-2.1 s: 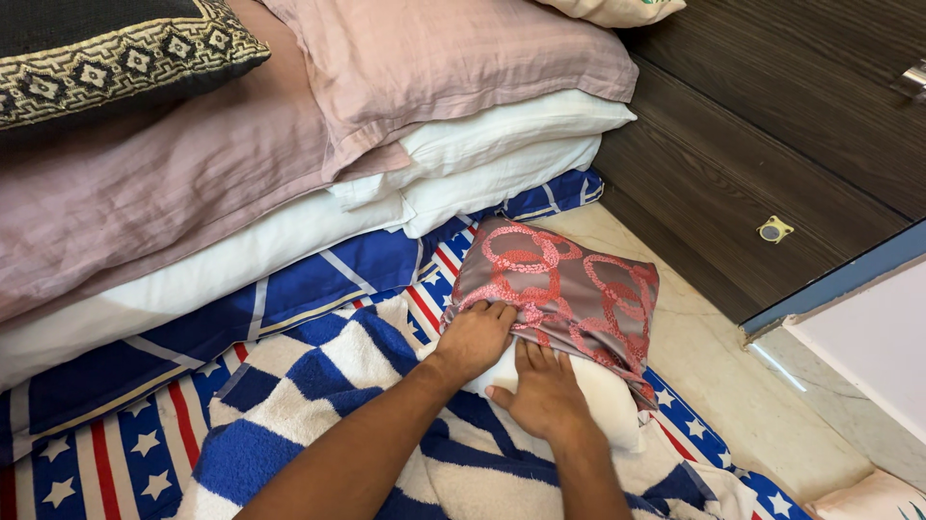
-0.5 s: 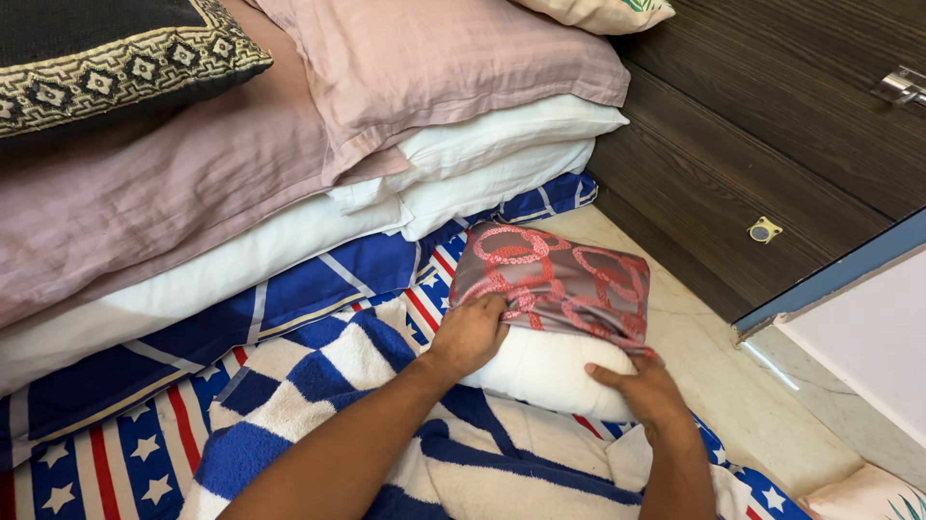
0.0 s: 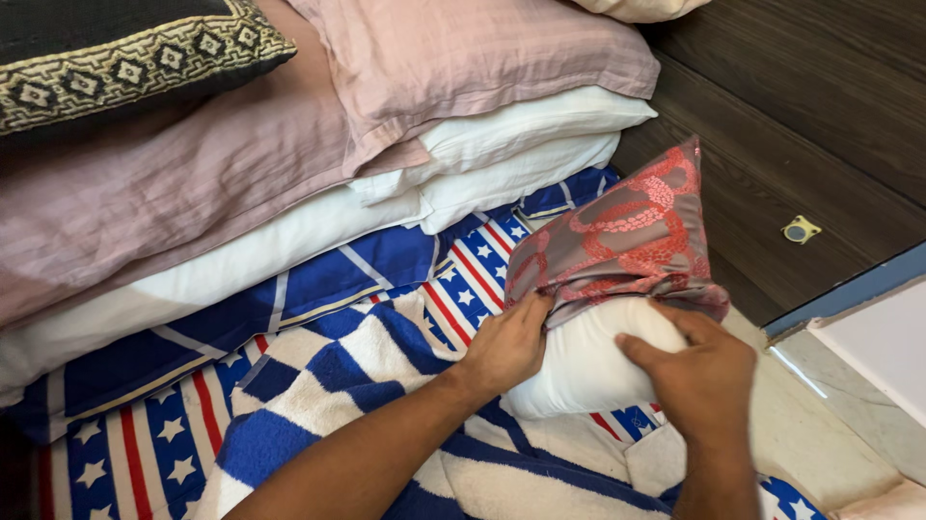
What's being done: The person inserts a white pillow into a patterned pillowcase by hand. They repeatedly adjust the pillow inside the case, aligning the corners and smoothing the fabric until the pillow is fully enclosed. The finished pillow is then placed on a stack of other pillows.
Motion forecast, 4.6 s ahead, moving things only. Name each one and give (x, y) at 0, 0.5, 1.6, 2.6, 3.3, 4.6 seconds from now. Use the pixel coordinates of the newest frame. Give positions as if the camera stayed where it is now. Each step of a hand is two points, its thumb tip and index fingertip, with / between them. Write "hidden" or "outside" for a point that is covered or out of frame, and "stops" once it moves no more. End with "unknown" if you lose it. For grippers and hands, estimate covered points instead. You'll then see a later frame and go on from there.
grey pillowcase with red ring pattern: (625, 243) (584, 217) (568, 202) (574, 263) (570, 276) (572, 277)
small white pillow insert: (596, 354) (537, 347) (545, 326) (585, 362) (594, 370) (594, 367)
left hand: (541, 327)/(549, 302) (529, 302)/(540, 273) (518, 269)/(514, 259) (507, 316)/(524, 283) (513, 288)/(495, 288) (510, 327)/(511, 318)
right hand: (620, 337)/(652, 304) (540, 328)/(562, 285) (546, 316)/(583, 283) (520, 347)/(538, 311) (517, 362)/(521, 339) (527, 363)/(523, 334)

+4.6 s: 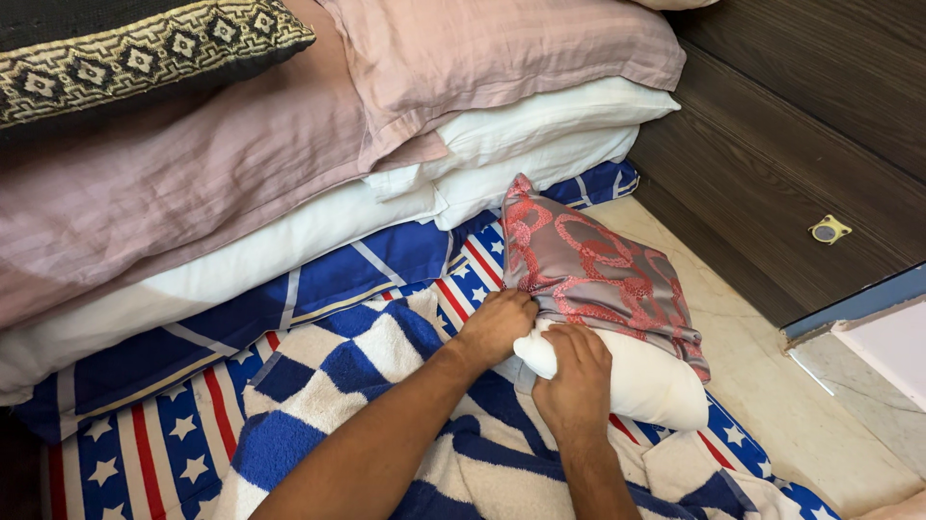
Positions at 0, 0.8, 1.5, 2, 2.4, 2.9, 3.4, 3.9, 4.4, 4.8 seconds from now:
grey pillowcase with red ring pattern: (593, 274) (595, 274) (597, 276) (591, 274) (597, 275) (595, 275) (597, 267) (632, 266) (623, 271) (616, 276)
small white pillow insert: (619, 370) (614, 374) (621, 370) (623, 368) (623, 369) (593, 369) (590, 354) (593, 351) (575, 356) (580, 357)
left hand: (528, 324)/(529, 315) (527, 333)/(526, 326) (553, 331)/(554, 316) (545, 320)/(543, 306) (553, 320)/(545, 310) (545, 329)/(547, 309) (541, 305)/(536, 291) (561, 309)/(567, 284) (581, 305)/(570, 301) (597, 347)/(598, 333)
right hand: (548, 363)/(545, 334) (537, 378)/(541, 334) (557, 355)/(568, 325) (547, 355)/(559, 325) (553, 353)/(564, 324) (616, 348)/(603, 338) (646, 336)/(675, 342) (613, 330)/(647, 299) (588, 340)/(597, 309) (597, 345)/(615, 325)

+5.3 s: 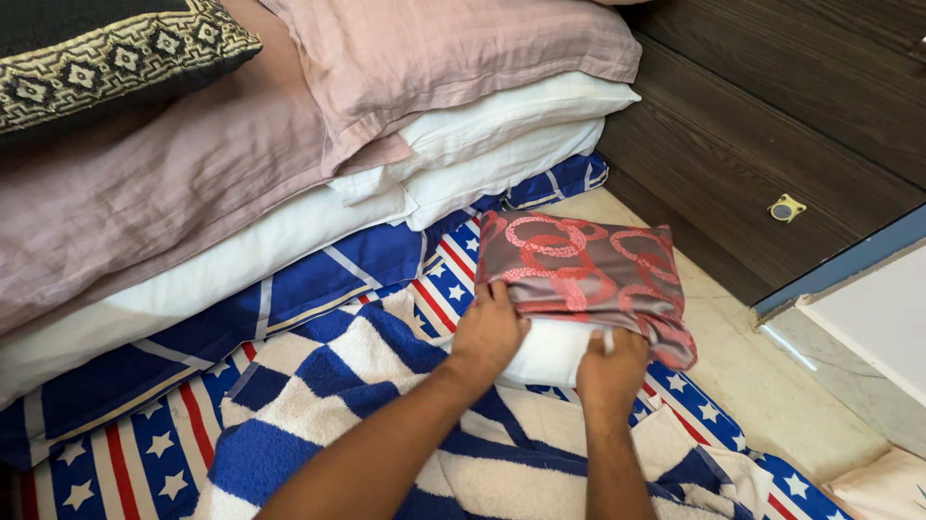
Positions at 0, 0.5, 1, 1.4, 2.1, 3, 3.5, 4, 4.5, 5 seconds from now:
small white pillow insert: (553, 350) (549, 344) (604, 356) (602, 346) (617, 344) (609, 355) (612, 354) (618, 353) (566, 369) (550, 385)
left hand: (521, 321)/(497, 290) (502, 303)/(492, 283) (538, 309)/(531, 292) (532, 299)/(531, 269) (534, 286)/(527, 284) (520, 303)/(507, 288) (510, 301)/(501, 303) (522, 294)/(517, 293) (535, 321)/(534, 289) (549, 339)/(536, 296)
right hand: (596, 332)/(608, 321) (602, 339)/(599, 329) (558, 356)/(557, 307) (601, 325)/(605, 307) (553, 323)/(570, 302) (508, 360)/(530, 312) (525, 354)/(536, 318) (536, 348)/(550, 315) (560, 347)/(574, 320) (557, 365)/(554, 358)

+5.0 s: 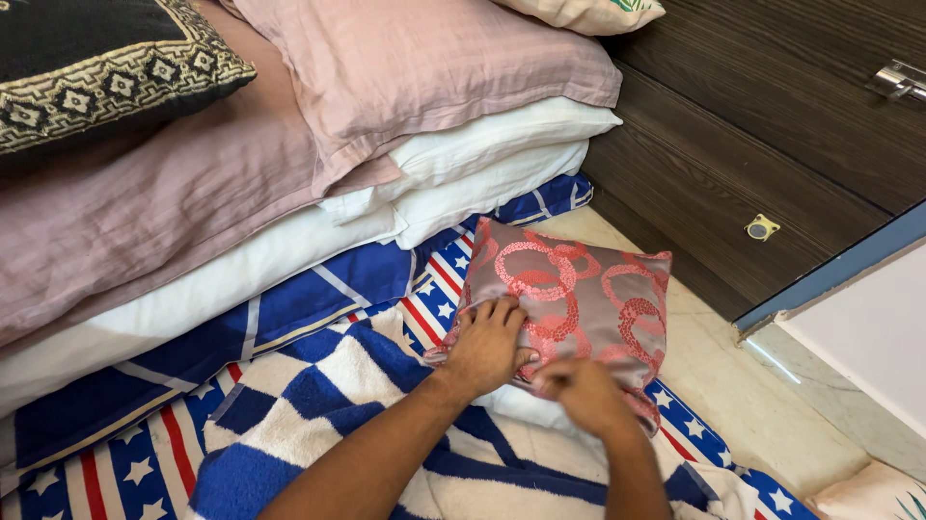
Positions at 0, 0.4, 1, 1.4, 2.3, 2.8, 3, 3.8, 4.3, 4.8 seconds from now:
grey pillowcase with red ring pattern: (567, 308) (569, 314) (553, 295) (545, 303) (544, 328) (536, 322) (531, 319) (531, 314) (539, 317) (547, 309)
small white pillow insert: (538, 403) (565, 411) (478, 379) (473, 382) (471, 394) (451, 380) (451, 378) (474, 403) (471, 401) (503, 400)
left hand: (536, 356)/(523, 313) (542, 360)/(529, 315) (594, 402)/(572, 353) (553, 395)/(554, 375) (568, 448)/(564, 417) (540, 425)/(524, 381) (542, 429)/(530, 390) (506, 343)/(450, 285) (466, 309)/(439, 336) (469, 308)/(463, 329)
right hand: (545, 382)/(542, 375) (634, 331)/(622, 339) (597, 303)/(608, 331) (626, 292)/(629, 334) (656, 308)/(670, 314) (608, 285)/(616, 292) (613, 284)/(616, 288) (547, 244)/(559, 252) (559, 246)/(567, 247) (494, 324)/(514, 264)

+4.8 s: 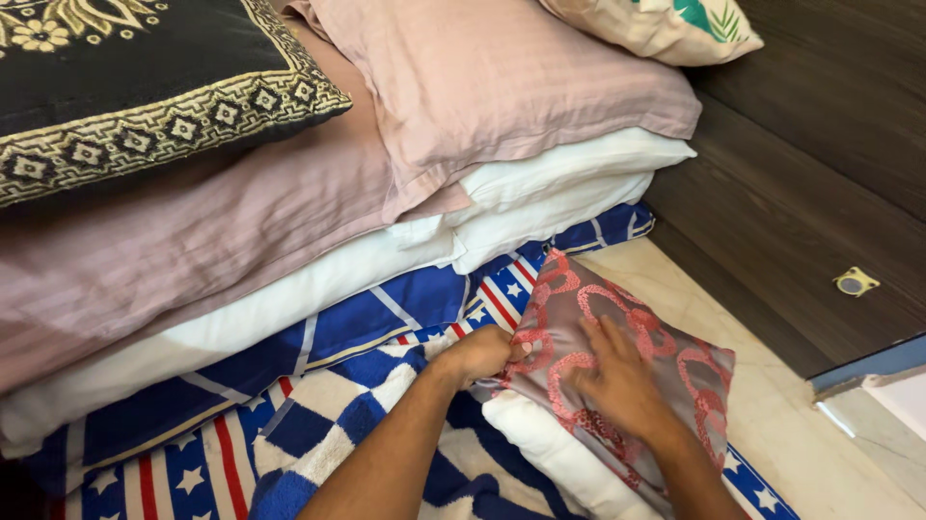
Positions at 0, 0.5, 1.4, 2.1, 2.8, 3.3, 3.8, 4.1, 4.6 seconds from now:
grey pillowcase with red ring pattern: (615, 358) (621, 317) (564, 308) (583, 314) (566, 334) (568, 331) (568, 342) (577, 336) (584, 333)
small white pillow insert: (564, 451) (598, 415) (613, 385) (599, 411) (591, 427) (594, 425) (612, 432) (614, 429) (603, 416)
left hand: (529, 347)/(521, 369) (541, 296)/(559, 316) (604, 362)/(614, 330) (611, 351)/(605, 341) (591, 384)/(593, 374) (589, 382)/(594, 371) (605, 406)/(606, 393) (557, 392)/(554, 380) (552, 374)/(555, 364)
right hand: (559, 370)/(582, 308) (590, 379)/(597, 332) (627, 363)/(665, 347) (631, 388)/(649, 364) (639, 406)/(645, 396) (571, 419)/(587, 391) (567, 419)/(588, 382) (599, 398)/(614, 376) (595, 393)/(614, 375)

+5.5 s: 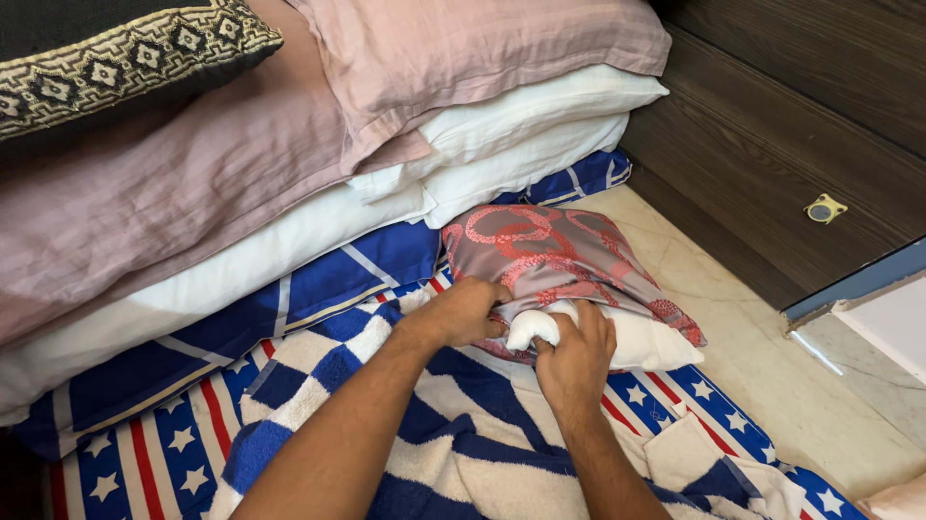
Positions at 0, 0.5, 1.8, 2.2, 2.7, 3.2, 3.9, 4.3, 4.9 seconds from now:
grey pillowcase with red ring pattern: (550, 264) (551, 263) (544, 268) (546, 248) (541, 243) (546, 267) stops
small white pillow insert: (608, 337) (602, 334) (551, 345) (575, 327) (564, 314) (574, 333) (564, 352) (571, 347) (577, 343)
left hand: (502, 333)/(509, 306) (499, 316)/(509, 297) (470, 321)/(486, 304) (571, 305)/(556, 268) (548, 304)/(547, 274) (542, 314)/(551, 300) (534, 326)/(538, 307) (517, 306)/(519, 295) (499, 317)/(492, 309)
right hand: (538, 340)/(550, 317) (525, 329)/(549, 310) (620, 333)/(627, 335) (590, 307)/(608, 297) (560, 317)/(585, 285) (610, 319)/(634, 311) (621, 344)/(638, 335) (525, 379)/(531, 316) (542, 355)/(547, 313)

